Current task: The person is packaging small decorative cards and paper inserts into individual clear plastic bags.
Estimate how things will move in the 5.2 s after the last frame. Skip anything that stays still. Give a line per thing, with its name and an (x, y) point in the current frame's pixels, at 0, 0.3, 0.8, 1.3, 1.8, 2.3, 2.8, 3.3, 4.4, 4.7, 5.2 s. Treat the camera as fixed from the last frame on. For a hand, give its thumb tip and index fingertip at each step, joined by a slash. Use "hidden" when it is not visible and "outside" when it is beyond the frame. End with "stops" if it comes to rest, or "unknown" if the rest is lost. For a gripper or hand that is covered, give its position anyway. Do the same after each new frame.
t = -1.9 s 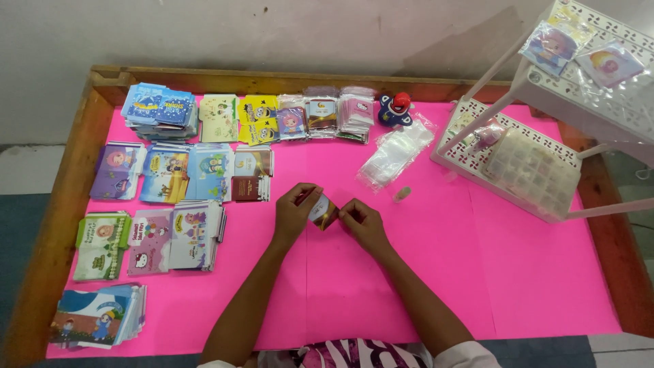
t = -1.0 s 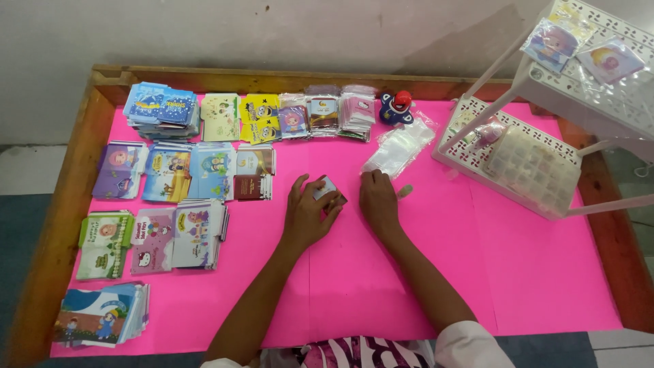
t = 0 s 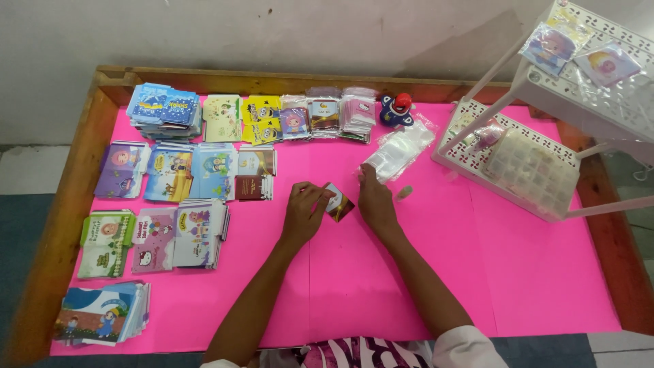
small folded brown and white card: (337, 202) (337, 202) (338, 202) (337, 197) (331, 202) (331, 202) (331, 202) (333, 202) (344, 194) (338, 196) (349, 216)
clear plastic bag: (384, 164) (382, 164) (377, 169) (346, 189) (293, 171) (296, 172) (295, 171) (302, 174) stops
left hand: (328, 193)/(333, 195) (329, 193)/(332, 195) (328, 192)/(332, 196) (326, 192)/(326, 186) (300, 180)/(303, 174) (301, 181)/(306, 175) (301, 181)/(305, 174) (306, 181)/(302, 174) (292, 178)/(295, 172) stops
right hand: (360, 175)/(361, 169) (355, 180)/(358, 178) (351, 183)/(351, 177) (315, 214)/(311, 209) (344, 196)/(357, 180) (344, 200)/(362, 177) (344, 198)/(363, 173) (328, 216)/(346, 196) (349, 207)/(354, 191) (348, 208)/(336, 188) (350, 213)/(351, 207)

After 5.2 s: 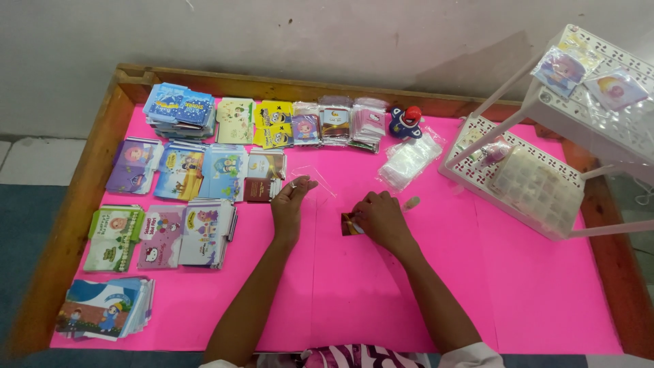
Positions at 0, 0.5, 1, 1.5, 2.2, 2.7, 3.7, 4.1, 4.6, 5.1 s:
small folded brown and white card: (355, 223) (343, 211) (342, 215) (343, 213) (335, 195) (345, 192) (352, 199) (341, 218) (352, 202) (353, 194)
clear plastic bag: (312, 182) (315, 181) (322, 192) (334, 202) (344, 202) (352, 203) (354, 194) (341, 215) (352, 197) (354, 189)
left hand: (303, 182)/(307, 177) (306, 185)/(308, 179) (326, 195)/(327, 185) (332, 199)/(325, 182) (344, 209)/(333, 188) (337, 200)/(334, 197) (341, 211)/(336, 203) (342, 196)/(339, 190) (344, 206)/(342, 205) (338, 207)/(339, 203)
right hand: (356, 219)/(356, 214) (346, 212)/(348, 202) (342, 213)/(343, 207) (344, 217)/(345, 205) (351, 214)/(352, 207) (354, 211)/(356, 204) (361, 206)/(360, 200) (344, 217)/(345, 212) (360, 205)/(359, 201) (359, 206)/(360, 205)

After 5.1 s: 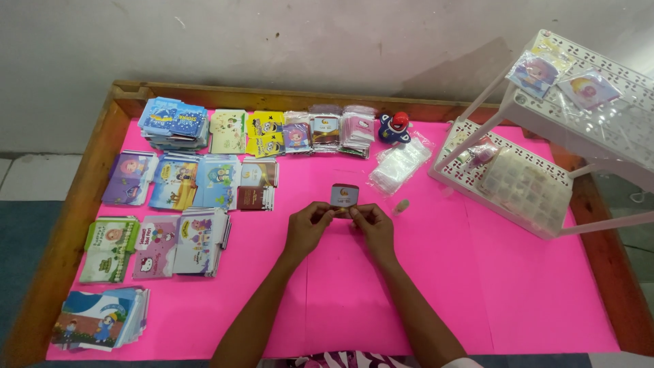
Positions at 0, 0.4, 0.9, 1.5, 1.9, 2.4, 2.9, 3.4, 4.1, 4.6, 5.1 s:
small folded brown and white card: (344, 200) (346, 194) (342, 190) (327, 121) (325, 126) stops
clear plastic bag: (344, 195) (347, 190) (343, 187) (327, 115) (325, 121) (323, 123) stops
unfolded brown card with white back: (254, 185) (254, 185) (254, 185) (254, 185) (254, 185) (254, 185) (254, 185) (255, 185) (267, 178) (332, 227) (335, 225)
left hand: (331, 214)/(331, 210) (329, 209)/(329, 208) (324, 203)/(322, 203) (320, 202)/(321, 199) (321, 202)/(322, 199) (321, 203)/(322, 200) (283, 190)/(281, 181) (269, 194)/(264, 197) (264, 185)/(264, 185) (327, 200)/(331, 186) (348, 260)/(344, 241)
right hand: (352, 212)/(353, 211) (354, 212)/(356, 203) (352, 206)/(356, 199) (337, 138)/(341, 131) (333, 136)/(330, 135) (320, 147)/(323, 138) (319, 214)/(320, 196) (325, 230)/(325, 211) (327, 233)/(327, 213) (345, 224)/(347, 212) (374, 222)/(385, 216)

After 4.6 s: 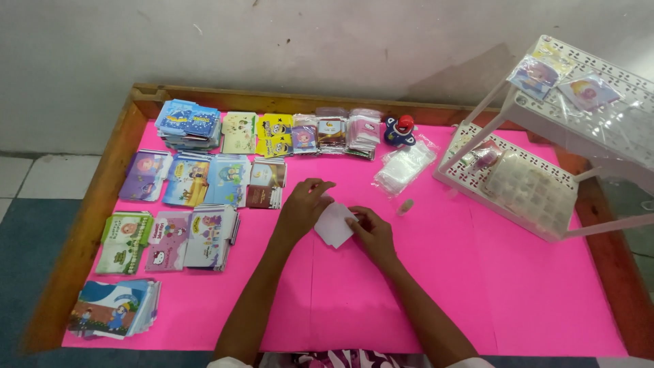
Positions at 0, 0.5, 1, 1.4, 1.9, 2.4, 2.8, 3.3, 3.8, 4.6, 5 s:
small glue stick: (406, 206) (406, 206) (384, 212) (348, 245) (345, 246) (363, 221) (364, 226) (352, 247) (363, 244) (368, 227) (367, 226)
left hand: (330, 197)/(334, 184) (349, 257)/(346, 238) (330, 237)/(337, 229) stops
right hand: (348, 222)/(350, 211) (376, 219)/(386, 214) (380, 222)/(390, 214) (339, 248)/(342, 240) (336, 250)/(339, 241) (357, 224)/(359, 213) (359, 228)/(359, 219) (346, 250)/(347, 241) (356, 247)/(359, 238) (359, 230)/(365, 223) (360, 230)/(364, 221)

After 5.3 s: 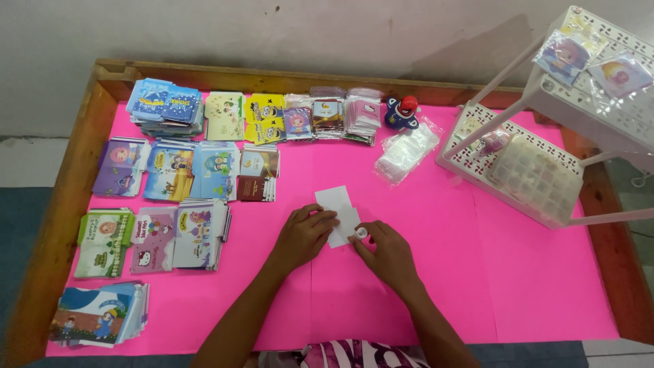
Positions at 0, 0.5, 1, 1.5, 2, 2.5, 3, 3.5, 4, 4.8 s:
small glue stick: (361, 233) (360, 234) (357, 234) (365, 212) (367, 217) (353, 242) (420, 185) (424, 190) (419, 192) (419, 192)
left hand: (329, 228)/(336, 223) (328, 228)/(336, 222) (328, 229)/(336, 222) (329, 228)/(336, 222) (329, 229)/(337, 222) (328, 228)/(337, 221) (345, 248)/(343, 226) (344, 245)/(347, 226) (337, 239)/(343, 224) (340, 245)/(342, 226)
right hand: (353, 239)/(360, 230) (353, 240)/(358, 229) (349, 240)/(356, 230) (359, 218)/(361, 206) (360, 223)/(362, 213) (350, 249)/(347, 238) (414, 194)/(426, 182) (411, 197)/(434, 179) (355, 244)/(353, 223) (350, 248)/(345, 226)

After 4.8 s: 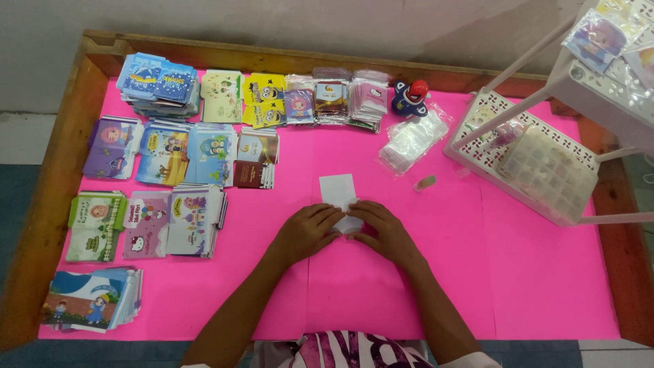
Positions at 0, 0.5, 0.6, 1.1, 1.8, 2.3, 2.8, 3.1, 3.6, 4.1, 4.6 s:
left hand: (341, 232)/(344, 213) (332, 234)/(337, 215) (333, 233)/(338, 216) (336, 234)/(337, 222) (329, 224)/(328, 221) (329, 223)/(328, 222) (331, 224)/(338, 221) (335, 225)/(342, 224) (325, 227)/(328, 229) stops
right hand: (351, 235)/(347, 213) (353, 224)/(349, 214) (352, 223)/(349, 212) (355, 231)/(353, 224) (357, 221)/(359, 216) (356, 220)/(360, 217) (355, 221)/(360, 217) (355, 221)/(359, 217) (355, 220)/(361, 213) (342, 226)/(356, 197) (361, 221)/(370, 193)

